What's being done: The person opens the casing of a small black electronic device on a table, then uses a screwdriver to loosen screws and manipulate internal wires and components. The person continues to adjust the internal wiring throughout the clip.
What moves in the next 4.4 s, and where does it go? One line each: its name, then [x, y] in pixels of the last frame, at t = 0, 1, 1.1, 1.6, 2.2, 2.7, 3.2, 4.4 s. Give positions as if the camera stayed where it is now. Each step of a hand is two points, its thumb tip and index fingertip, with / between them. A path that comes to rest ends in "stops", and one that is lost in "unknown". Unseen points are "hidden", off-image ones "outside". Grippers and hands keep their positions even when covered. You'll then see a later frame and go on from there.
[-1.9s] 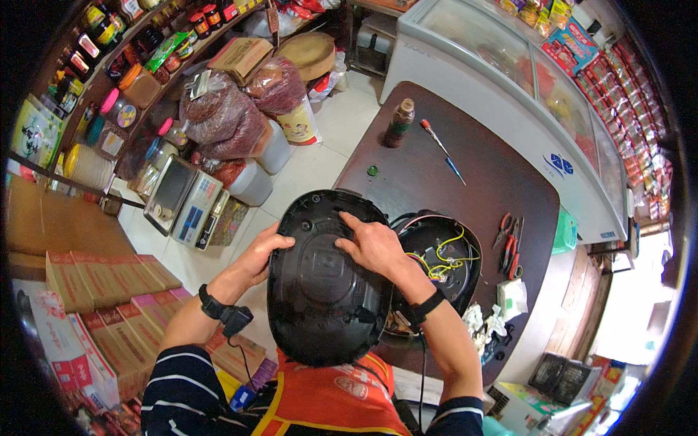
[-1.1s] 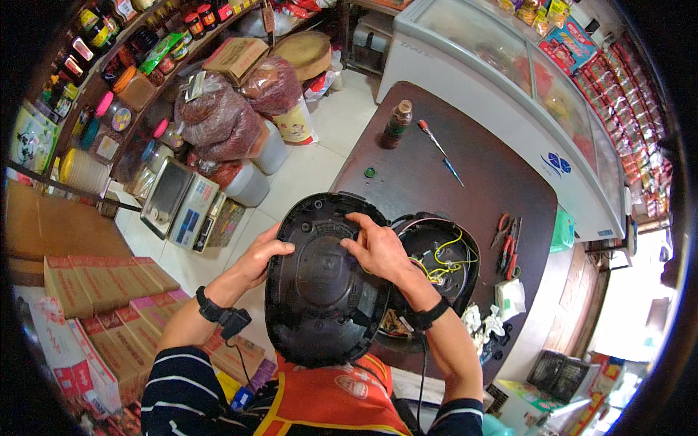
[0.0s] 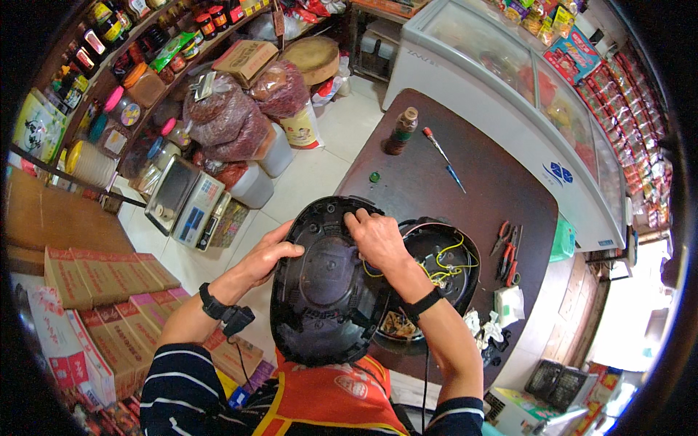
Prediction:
black plastic bottom cover: [329, 280] [316, 268] [316, 267] [314, 267] [323, 274] [327, 272] [332, 276] [342, 267]
left hand: [301, 249]/[312, 223] [273, 221]/[282, 221] [272, 218]/[278, 219] [269, 221]/[272, 219] [284, 233]/[293, 223] [290, 236]/[302, 214] [298, 244]/[307, 217] [298, 243]/[306, 212]
right hand: [357, 234]/[354, 220] [474, 331]/[478, 323] [473, 335]/[478, 327] [464, 344]/[470, 339] [457, 341]/[464, 341] [462, 325]/[469, 323] [429, 303]/[434, 298] [377, 278]/[385, 269]

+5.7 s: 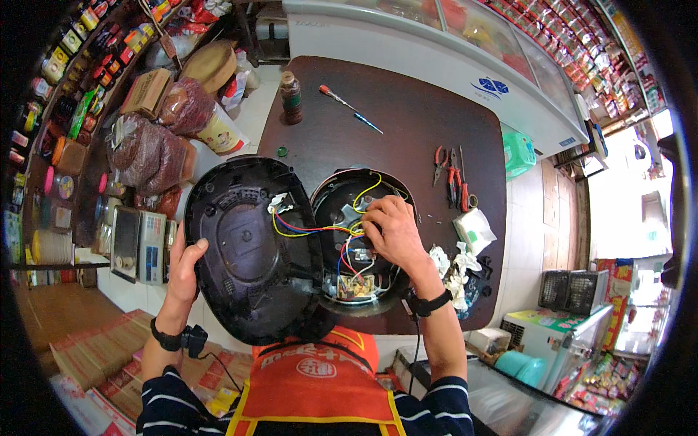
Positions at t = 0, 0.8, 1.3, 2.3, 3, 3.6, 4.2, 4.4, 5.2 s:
right hand: [367, 224]/[366, 215] [366, 222]/[367, 218] [369, 223]/[368, 220] [365, 221]/[375, 217] [363, 219]/[369, 214] [435, 259]/[438, 261] [434, 278]/[437, 277] [438, 274]/[439, 273] [355, 243]/[365, 232]

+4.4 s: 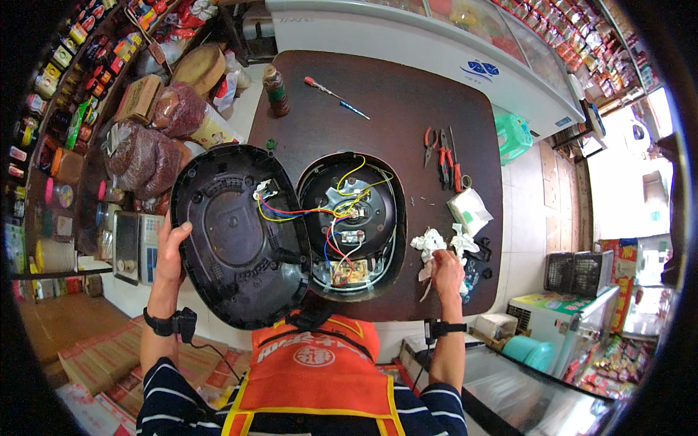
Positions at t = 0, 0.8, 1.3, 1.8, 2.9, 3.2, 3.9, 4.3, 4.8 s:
right hand: [434, 257]/[435, 255] [344, 227]/[352, 214] [347, 222]/[354, 213] [362, 227]/[364, 221] [356, 227]/[355, 222] [346, 229]/[350, 221] [353, 227]/[355, 222] [348, 231]/[347, 227] [358, 231]/[359, 226]

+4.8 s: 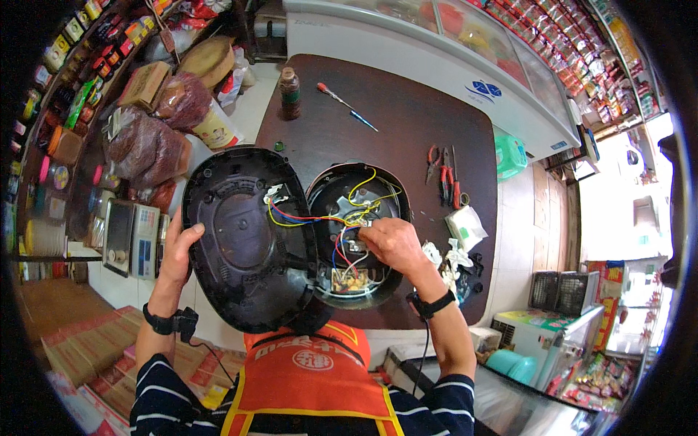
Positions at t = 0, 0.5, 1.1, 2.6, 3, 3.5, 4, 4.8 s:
left hand: [197, 224]/[201, 195] [198, 226]/[200, 195] [199, 228]/[202, 196] [197, 220]/[205, 204] [198, 218]/[207, 201] [198, 219]/[208, 200] [197, 218]/[208, 203] [193, 211]/[212, 213]
right hand: [364, 240]/[366, 236] [354, 236]/[361, 231] [362, 238]/[362, 236] [422, 265]/[423, 263] [383, 268]/[379, 264] [314, 278]/[314, 272] [309, 278]/[308, 273] [302, 282]/[302, 277]

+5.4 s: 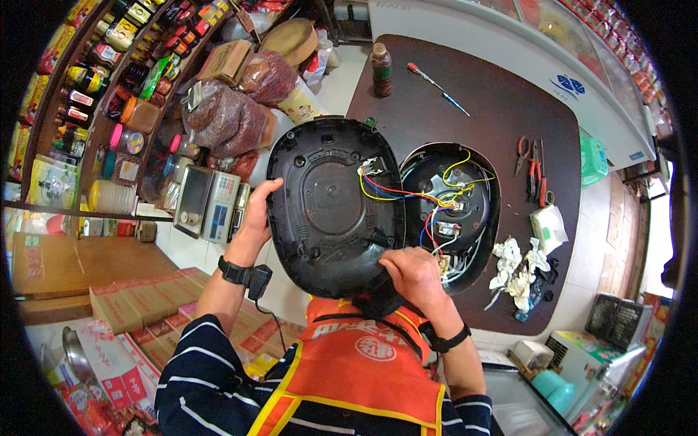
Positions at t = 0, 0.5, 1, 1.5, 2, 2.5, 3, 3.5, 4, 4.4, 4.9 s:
black plastic bottom cover: [335, 207] [337, 208] [336, 211] [337, 208] [337, 208] [337, 207] [337, 208] [335, 207] [337, 192] [352, 215] [357, 217]
left hand: [275, 179]/[296, 181] [278, 179]/[295, 179] [280, 176]/[297, 179] [280, 176]/[298, 179] [282, 177]/[300, 179] [280, 177]/[300, 180] [278, 176]/[299, 179] [280, 176]/[296, 175] [294, 178]/[286, 147] [280, 161]/[285, 153] [329, 194]/[344, 184]
right hand: [385, 264]/[386, 260] [380, 261]/[379, 255] [359, 272]/[345, 261] [334, 263]/[317, 253] [347, 273]/[341, 260] [340, 276]/[325, 261] [335, 296]/[342, 290] [365, 285]/[373, 265] [282, 270]/[293, 212] [332, 261]/[357, 205] [337, 272]/[357, 217]

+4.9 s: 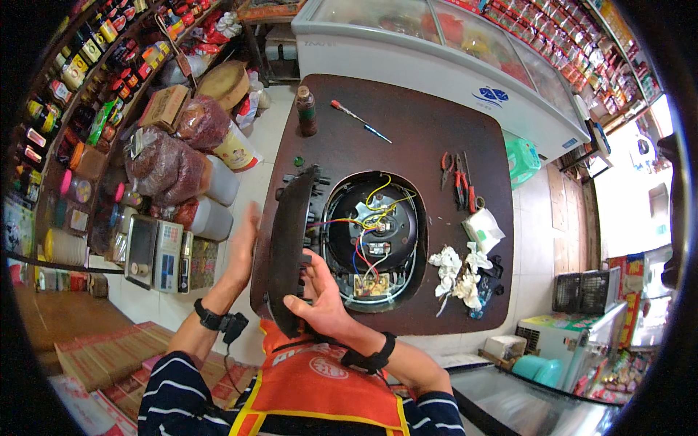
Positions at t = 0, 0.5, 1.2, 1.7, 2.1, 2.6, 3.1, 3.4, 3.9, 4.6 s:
black plastic bottom cover: [291, 249] [282, 244] [281, 241] [295, 238] [307, 232] [299, 230] [306, 221] [316, 212] stops
open rice cooker body with wiring: [374, 241] [374, 241] [374, 241] [368, 242] [364, 242] [364, 241] [396, 240] [405, 237] stops
left hand: [265, 231]/[279, 222] [246, 255]/[257, 220] [264, 258]/[247, 212] [270, 256]/[248, 212] [278, 246]/[252, 204] [269, 237]/[254, 196] [278, 213]/[271, 185] [289, 214]/[282, 182] [284, 213]/[275, 187] [304, 282]/[307, 265]
right hand: [282, 301]/[291, 249] [272, 309]/[272, 264] [356, 290]/[360, 268] [416, 259]/[411, 243] [414, 274]/[407, 241] [408, 272]/[408, 247] [440, 268]/[437, 253] [451, 266]/[447, 256] stops

